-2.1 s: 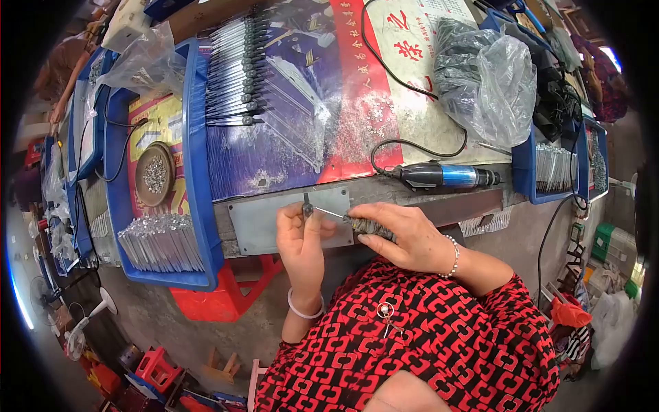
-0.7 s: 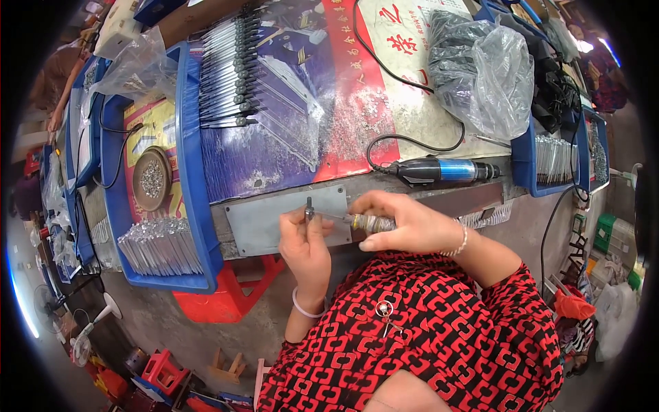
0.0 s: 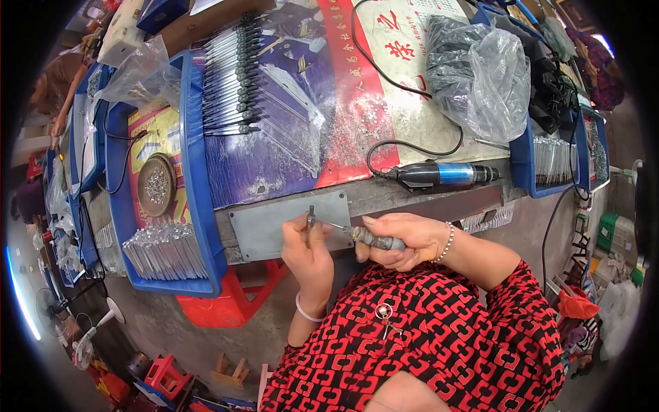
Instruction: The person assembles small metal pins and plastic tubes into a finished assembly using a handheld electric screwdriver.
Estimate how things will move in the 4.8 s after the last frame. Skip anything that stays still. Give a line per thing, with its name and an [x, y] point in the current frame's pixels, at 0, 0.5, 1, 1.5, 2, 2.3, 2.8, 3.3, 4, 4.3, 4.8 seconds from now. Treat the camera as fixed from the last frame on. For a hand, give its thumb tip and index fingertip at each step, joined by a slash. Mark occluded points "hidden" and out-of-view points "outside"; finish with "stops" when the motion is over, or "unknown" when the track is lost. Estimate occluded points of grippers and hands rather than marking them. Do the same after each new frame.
metal drawing compass with dark plastic head: [311, 221] [307, 220] [305, 223] [308, 226] [304, 224] [314, 229] [312, 225] [312, 222] [326, 221] stops
manual screwdriver with tape-wrapped handle: [367, 237] [366, 219] [361, 231] [366, 233] [362, 230] [374, 234] [369, 228] [364, 225] [379, 210] [373, 214] [364, 217]
left hand: [314, 221]/[310, 219] [309, 222]/[305, 220] [309, 223]/[306, 221] [312, 227]/[309, 224] [310, 225]/[306, 222] [316, 227]/[312, 223] [316, 226]/[312, 222] [317, 224]/[313, 220] [328, 226]/[318, 217] [328, 227]/[319, 211] [327, 229]/[323, 218]
right hand: [368, 237]/[358, 239] [357, 224]/[355, 221] [362, 220]/[357, 244] [368, 223]/[357, 249] [366, 222]/[355, 237] [370, 219]/[366, 246] [368, 224]/[352, 233] [359, 227]/[357, 221] [378, 212]/[371, 210] [369, 223]/[363, 219] [359, 229]/[355, 221]

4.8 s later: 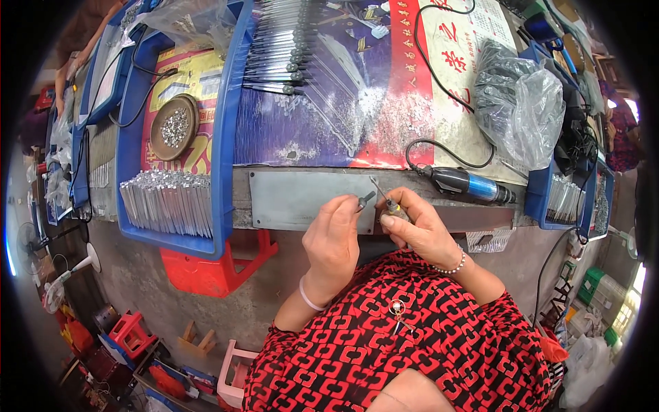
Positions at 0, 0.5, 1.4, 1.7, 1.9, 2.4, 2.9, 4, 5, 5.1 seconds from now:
metal drawing compass with dark plastic head: [359, 205] [368, 210] [351, 202] [363, 189] [368, 184] [367, 193] [355, 192] [349, 193] [374, 206] [374, 206]
manual screwdriver with tape-wrapped handle: [392, 207] [399, 199] [410, 206] [386, 217] [393, 213] [402, 214] [398, 220] [405, 221] [396, 195] [396, 195]
left hand: [353, 211]/[355, 199] [355, 215]/[363, 202] [355, 206]/[352, 197] [360, 192]/[362, 185] [369, 196]/[372, 181] [365, 212]/[371, 191] [358, 205]/[357, 183] [339, 200]/[341, 191] [372, 213]/[369, 204] [372, 214]/[370, 206]
right hand: [386, 218]/[381, 209] [386, 212]/[382, 199] [388, 207]/[392, 205] [365, 227]/[368, 218] [371, 218]/[375, 217] [385, 225]/[389, 227] [381, 236]/[381, 224] [406, 235]/[408, 210] [381, 203]/[384, 196] [381, 204]/[384, 197]

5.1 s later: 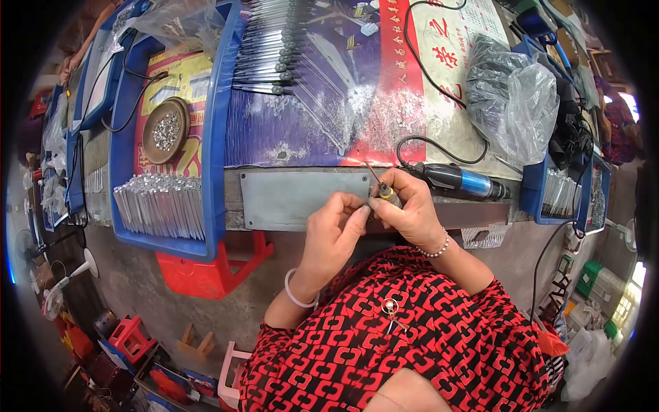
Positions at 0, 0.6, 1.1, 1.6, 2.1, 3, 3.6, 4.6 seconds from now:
metal drawing compass with dark plastic head: [366, 205] [366, 206] [364, 206] [357, 205] [356, 202] [359, 201] [358, 192] [331, 172]
manual screwdriver with tape-wrapped handle: [387, 193] [388, 192] [386, 190] [374, 182] [373, 184] [377, 182] [384, 174] [382, 196]
left hand: [363, 212]/[361, 205] [363, 212]/[363, 211] [364, 212]/[364, 208] [356, 207]/[356, 205] [350, 202]/[354, 204] [356, 203]/[360, 198] [351, 199]/[354, 179] [335, 176]/[330, 170]
right hand: [372, 202]/[375, 195] [371, 204]/[379, 198] [370, 201]/[377, 196] [362, 195]/[367, 189] [361, 195]/[364, 191] [363, 193]/[369, 187] [370, 183]/[370, 171] [387, 212]/[379, 185]

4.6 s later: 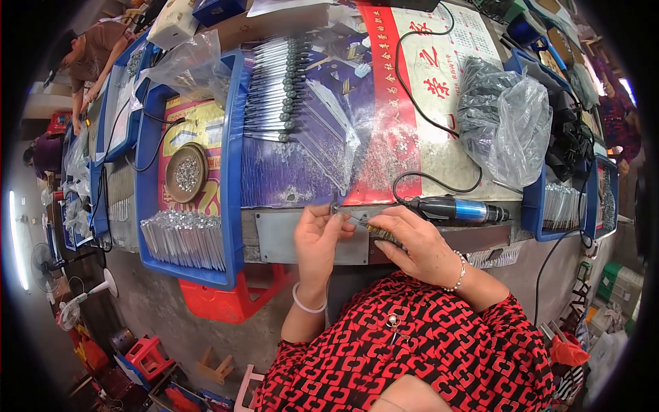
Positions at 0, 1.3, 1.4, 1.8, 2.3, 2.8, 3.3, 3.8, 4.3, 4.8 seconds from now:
manual screwdriver with tape-wrapped handle: [379, 232] [376, 215] [377, 216] [376, 211] [382, 210] [379, 212] [377, 211] [374, 210] [373, 211] [379, 211]
right hand: [385, 246]/[375, 222] [384, 231]/[383, 211] [385, 232]/[384, 210] [387, 229]/[383, 209] [386, 228]/[384, 204] [391, 232]/[377, 220] [389, 230]/[376, 220] [389, 228]/[373, 217] [381, 229]/[381, 215] [379, 233]/[377, 212]

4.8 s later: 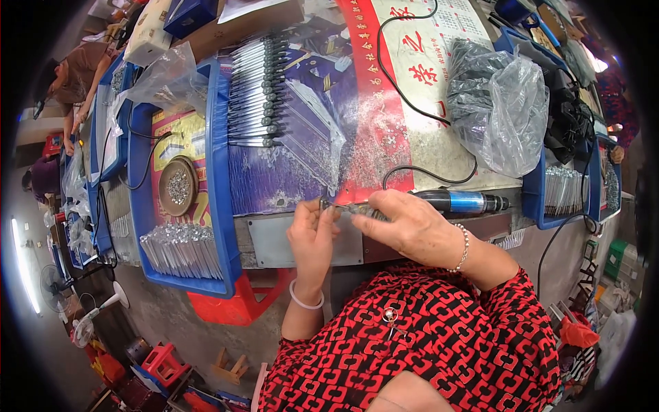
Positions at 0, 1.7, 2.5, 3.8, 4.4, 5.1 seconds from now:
metal drawing compass with dark plastic head: [322, 206] [348, 191] [338, 187] stops
manual screwdriver with tape-wrapped handle: [369, 211] [387, 198] [387, 203] [385, 204] [388, 207] [390, 209]
left hand: [330, 208]/[327, 206] [355, 193]/[345, 198] [343, 195]/[336, 184] [350, 199]/[341, 201] [351, 199]/[339, 201] [346, 196]/[339, 188]
right hand: [371, 233]/[366, 213] [399, 216]/[385, 196] [397, 217]/[383, 194] [394, 223]/[390, 195] [396, 225]/[382, 201] [397, 221]/[386, 196]

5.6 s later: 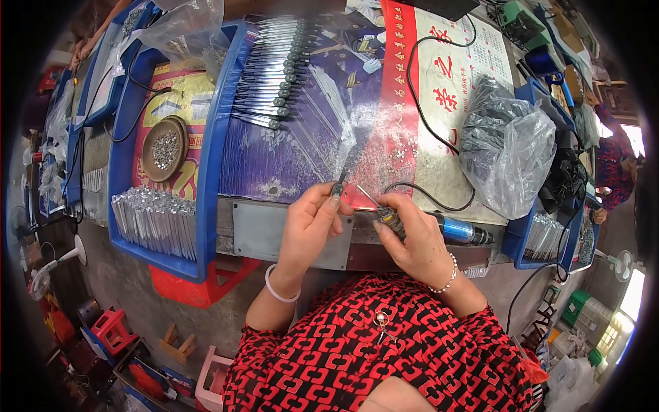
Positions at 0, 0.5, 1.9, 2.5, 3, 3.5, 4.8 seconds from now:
metal drawing compass with dark plastic head: [336, 192] [334, 192] [332, 200] [325, 202] [322, 205] [348, 211] [342, 204]
manual screwdriver with tape-wrapped handle: [386, 214] [378, 226] [376, 215] [424, 174] [447, 186] stops
left hand: [334, 198]/[343, 189] [334, 200]/[329, 183] [321, 197]/[339, 191] [319, 206]/[330, 194] [322, 211]/[322, 198] [353, 218]/[347, 211] [346, 212]/[343, 204]
right hand: [381, 229]/[384, 200] [381, 239]/[379, 212] [376, 226]/[377, 198] [423, 185]/[427, 166] [461, 206]/[467, 188] [496, 214]/[497, 212] [383, 229]/[379, 212]

